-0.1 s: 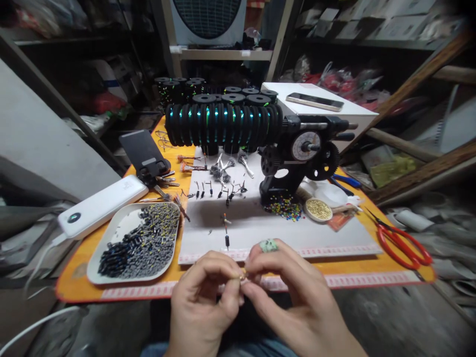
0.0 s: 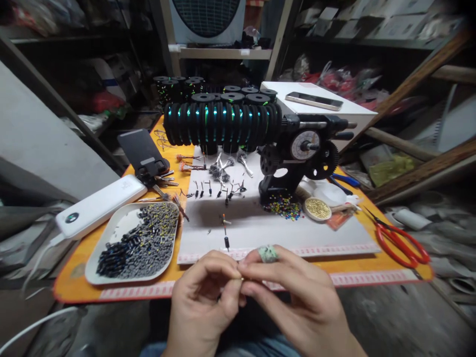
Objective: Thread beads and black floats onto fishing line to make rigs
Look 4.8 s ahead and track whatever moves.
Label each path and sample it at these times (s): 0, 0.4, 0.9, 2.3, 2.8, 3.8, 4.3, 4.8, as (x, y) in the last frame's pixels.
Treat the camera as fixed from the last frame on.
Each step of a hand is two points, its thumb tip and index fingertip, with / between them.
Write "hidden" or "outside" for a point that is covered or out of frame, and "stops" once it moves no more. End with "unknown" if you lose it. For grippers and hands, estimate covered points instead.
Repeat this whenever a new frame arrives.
fishing line rig with black float and beads: (226, 241) (224, 237) (243, 217) (260, 228) (266, 230) (273, 231) stops
left hand: (271, 274)/(271, 281) (267, 273)/(273, 279) (255, 258)/(265, 257) (262, 253)/(270, 253) (261, 251)/(269, 252) (262, 249)/(269, 251) stops
right hand: (282, 279)/(274, 272) (289, 272)/(278, 275) (288, 254)/(282, 259) (306, 252)/(300, 249) (310, 250)/(305, 248) (311, 252)/(307, 249) stops

